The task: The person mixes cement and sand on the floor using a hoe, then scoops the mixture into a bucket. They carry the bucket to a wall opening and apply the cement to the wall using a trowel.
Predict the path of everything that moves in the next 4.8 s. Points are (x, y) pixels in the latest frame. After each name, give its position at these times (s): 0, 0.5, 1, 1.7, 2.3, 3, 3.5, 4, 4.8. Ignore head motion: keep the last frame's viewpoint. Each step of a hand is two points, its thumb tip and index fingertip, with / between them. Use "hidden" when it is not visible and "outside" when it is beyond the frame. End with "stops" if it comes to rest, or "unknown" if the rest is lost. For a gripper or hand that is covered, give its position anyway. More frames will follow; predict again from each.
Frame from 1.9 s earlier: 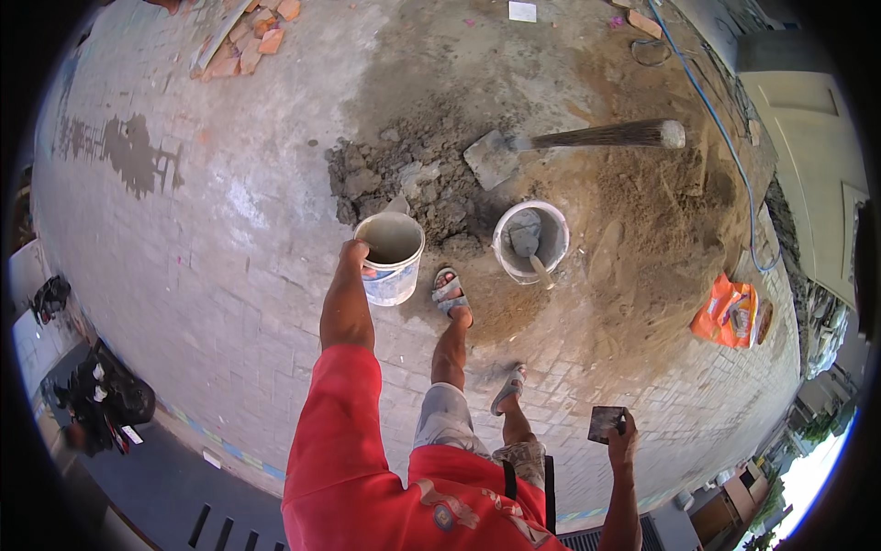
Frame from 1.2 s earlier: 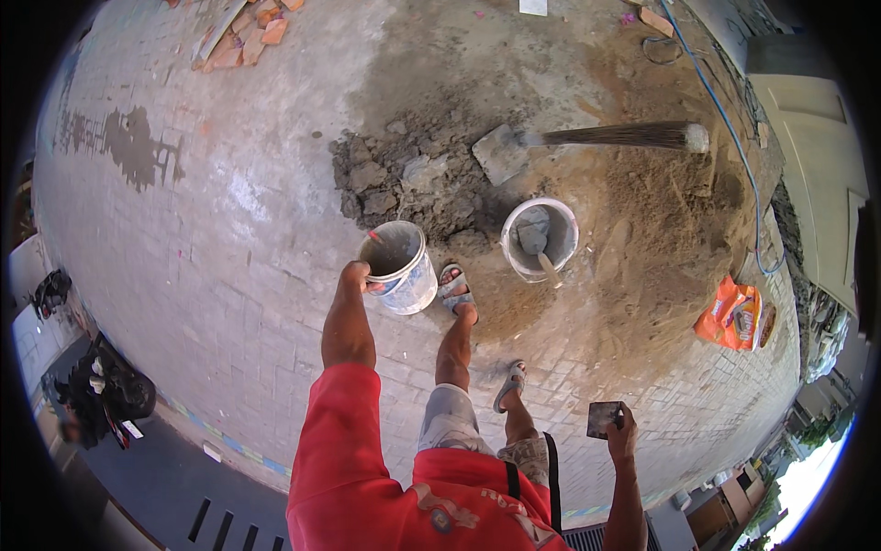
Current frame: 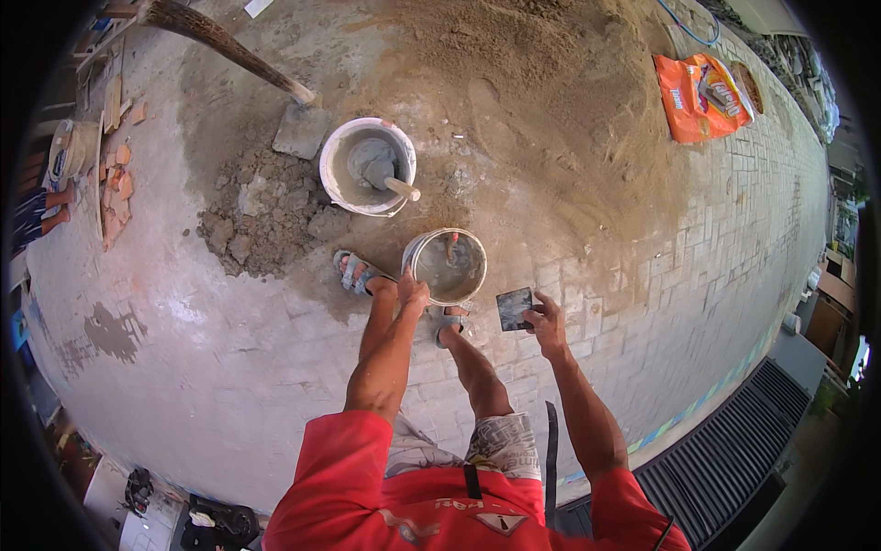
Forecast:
small white bucket with blue label: (446, 267) (496, 260) (489, 258) stops
dark square scraper plate: (516, 309) (508, 266) hidden hidden hidden hidden hidden hidden hidden
hoe with wooden handle: (255, 66) (255, 66) (255, 66) (316, 183) (245, 272) (268, 330) (242, 312) (225, 334) (185, 299)
left hand: (420, 286)/(411, 263) (473, 272)/(464, 246) outside (312, 327)/(301, 292) (223, 399)/(232, 382) (267, 437)/(266, 428) (220, 436)/(216, 427) (126, 320)/(115, 306) (90, 331)/(89, 326)
right hand: (529, 315)/(537, 297) (528, 310)/(539, 295) (350, 78)/(372, 74) (312, 171)/(319, 172) (249, 247)/(263, 237) (230, 323)/(236, 322) (243, 276)/(245, 279) (295, 319)/(291, 321) (222, 268)/(221, 272)

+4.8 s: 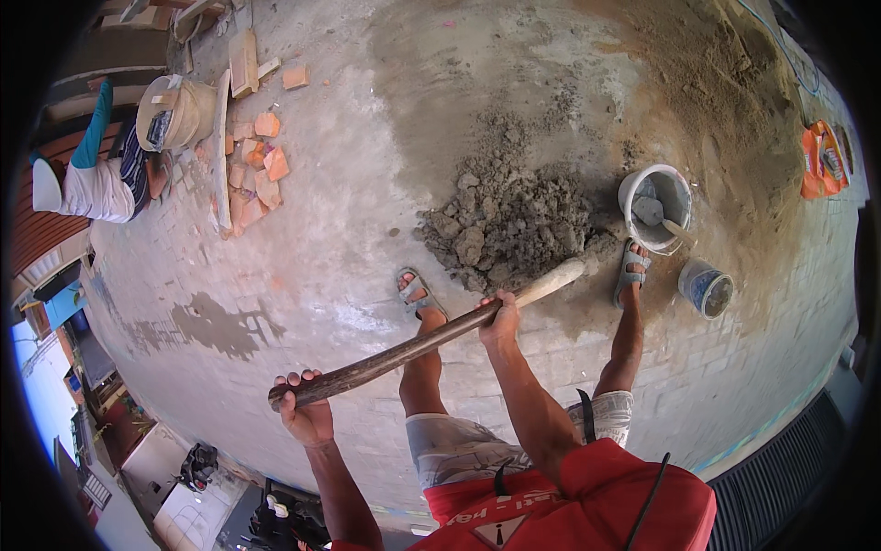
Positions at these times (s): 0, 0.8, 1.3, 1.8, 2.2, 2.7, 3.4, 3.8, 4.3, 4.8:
hoe with wooden handle: (454, 328) (486, 312) (573, 240) (454, 290) (477, 346) (552, 216) (483, 356) (468, 321) (448, 343) (474, 258)
left hand: (295, 392)/(288, 382) (400, 439)/(382, 442) (512, 387)/(494, 365) (353, 400)/(343, 382) (360, 469)/(352, 463) (516, 361)/(499, 346) (386, 469)/(380, 464) (386, 458)/(376, 443) (374, 322)/(347, 296) (509, 209)/(507, 178)
right hand: (499, 290)/(497, 293) (504, 267)/(505, 270) (586, 188)/(586, 195) (480, 257)/(480, 259) (482, 309)/(485, 311) (563, 157)/(563, 163) (465, 347)/(471, 346) (485, 288)/(487, 291) (493, 331)/(489, 333) (480, 290)/(478, 292)

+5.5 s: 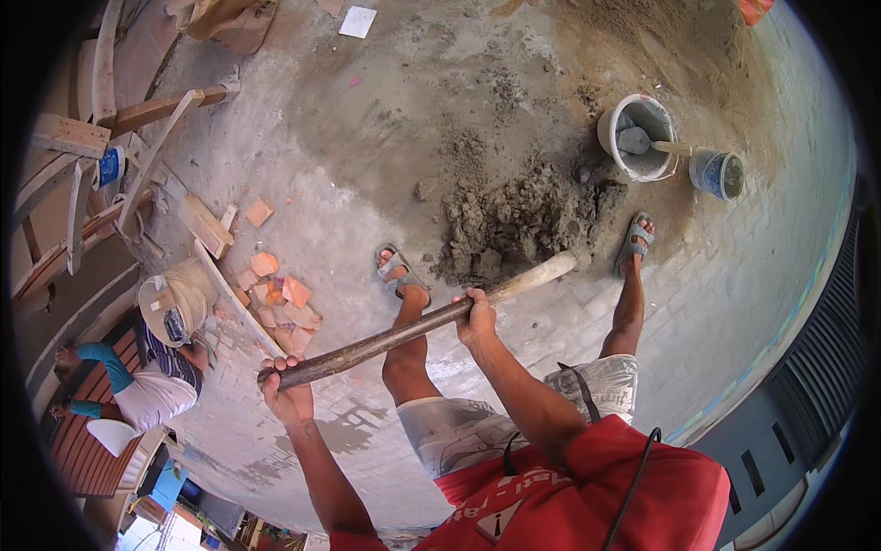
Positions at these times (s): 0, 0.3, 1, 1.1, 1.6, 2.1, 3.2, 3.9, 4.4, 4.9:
hoe with wooden handle: (440, 317) (454, 328) (555, 307) (596, 300) (531, 275) (463, 305) (559, 213) (442, 314) (444, 359) (580, 313)
left hand: (278, 378)/(273, 367) (283, 351)/(285, 355) (425, 412)/(406, 410) (490, 402)/(476, 382) (441, 377)/(430, 344) (316, 381)/(310, 365) (533, 390)/(507, 373) (349, 422)/(341, 408) (340, 471)/(330, 457) (484, 426)/(477, 400)
right hand: (469, 288)/(469, 290) (452, 314)/(453, 314) (561, 276)/(560, 277) (604, 267)/(602, 269) (552, 237)/(549, 240) (468, 291)/(472, 289) (553, 171)/(554, 177) (461, 291)/(463, 292) (453, 328)/(453, 332) (588, 276)/(587, 280)

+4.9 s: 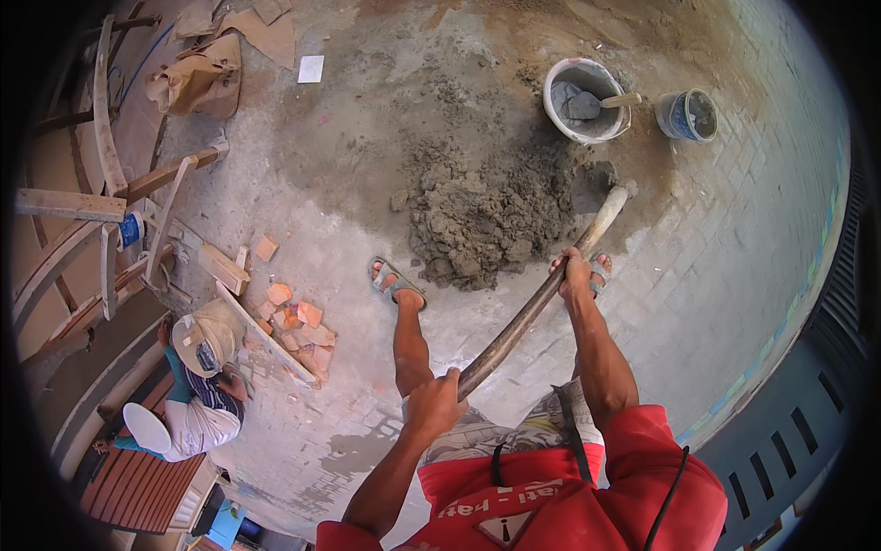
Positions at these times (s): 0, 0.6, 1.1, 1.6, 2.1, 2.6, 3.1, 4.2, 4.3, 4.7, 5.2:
hoe with wooden handle: (551, 285) (427, 286) (407, 331) (454, 309) (567, 228) (426, 284) (379, 310) (574, 286) (525, 297) (410, 287) (367, 264)
left hand: (461, 402)/(452, 378) (330, 373)/(324, 348) (279, 385)/(279, 373) (327, 406)/(325, 387) (494, 302)/(485, 270) (338, 399)/(328, 367) (257, 338)/(260, 324) (505, 371)/(489, 345) (443, 375)/(432, 348) (290, 326)/(291, 296) (233, 251)/(240, 241)
right hand: (564, 250)/(564, 254) (472, 242)/(473, 245) (409, 310)/(414, 313) (471, 280)/(470, 282) (591, 193)/(586, 200) (443, 255)/(442, 260) (364, 299)/(372, 301) (583, 252)/(579, 258) (544, 267)/(540, 273) (453, 265)/(452, 269) (380, 254)/(382, 258)

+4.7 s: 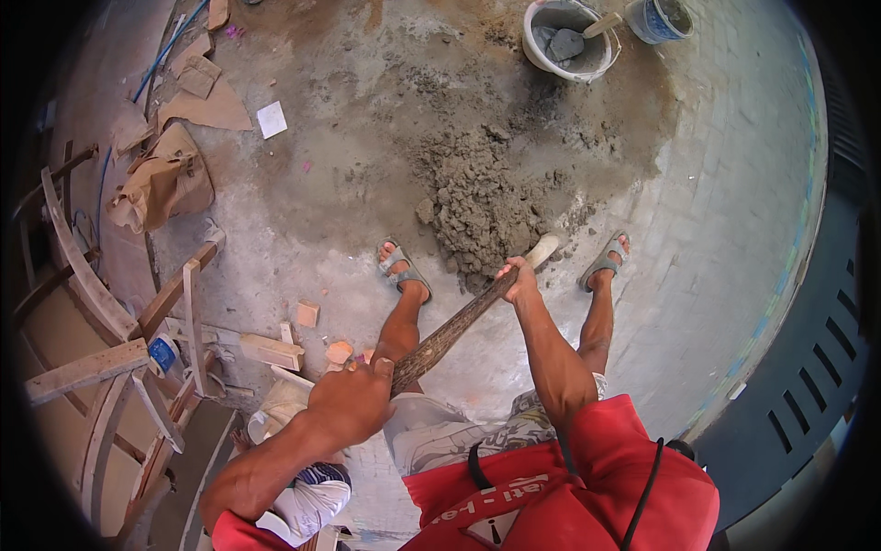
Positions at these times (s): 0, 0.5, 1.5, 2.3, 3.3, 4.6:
hoe with wooden handle: (482, 303) (421, 296) (528, 298) (418, 324) (486, 248) (450, 343)
left hand: (384, 406)/(370, 374) (276, 341)/(278, 328) (448, 450)/(434, 433) (319, 438)/(312, 426) (474, 431)/(454, 411) (373, 464)/(368, 456)
right hand: (506, 258)/(507, 263) (431, 281)/(434, 283) (536, 252)/(539, 257) (429, 298)/(435, 299) (482, 208)/(484, 211) (450, 324)/(452, 327)

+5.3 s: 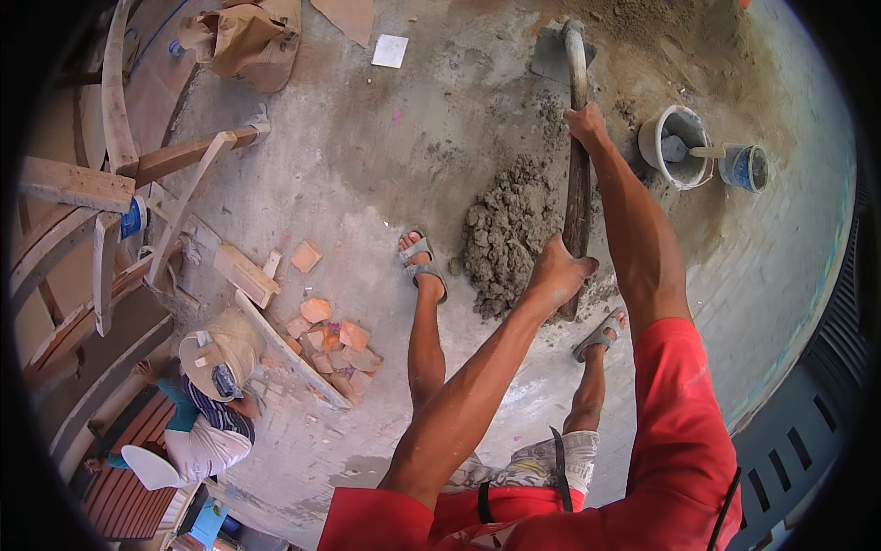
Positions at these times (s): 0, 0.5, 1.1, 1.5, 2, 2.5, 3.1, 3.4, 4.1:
hoe with wooden handle: (580, 158) (518, 324) (523, 246) (556, 93) (559, 244) (563, 291) (627, 226) (584, 307) (476, 343)
left hand: (591, 265)/(577, 256) (463, 480)/(446, 459) (424, 375)/(415, 356) (572, 186)/(562, 178) (576, 407)/(563, 404) (527, 434)/(517, 427) (610, 363)/(596, 357) (537, 448)/(516, 434) (325, 391)/(331, 378)
right hand: (563, 115)/(575, 123) (516, 295)/(518, 298) (520, 228)/(528, 226) (544, 66)/(553, 68) (543, 222)/(551, 222) (547, 300)/(558, 294) (621, 191)/(625, 198) (584, 274)/(587, 279) (487, 329)/(490, 332)

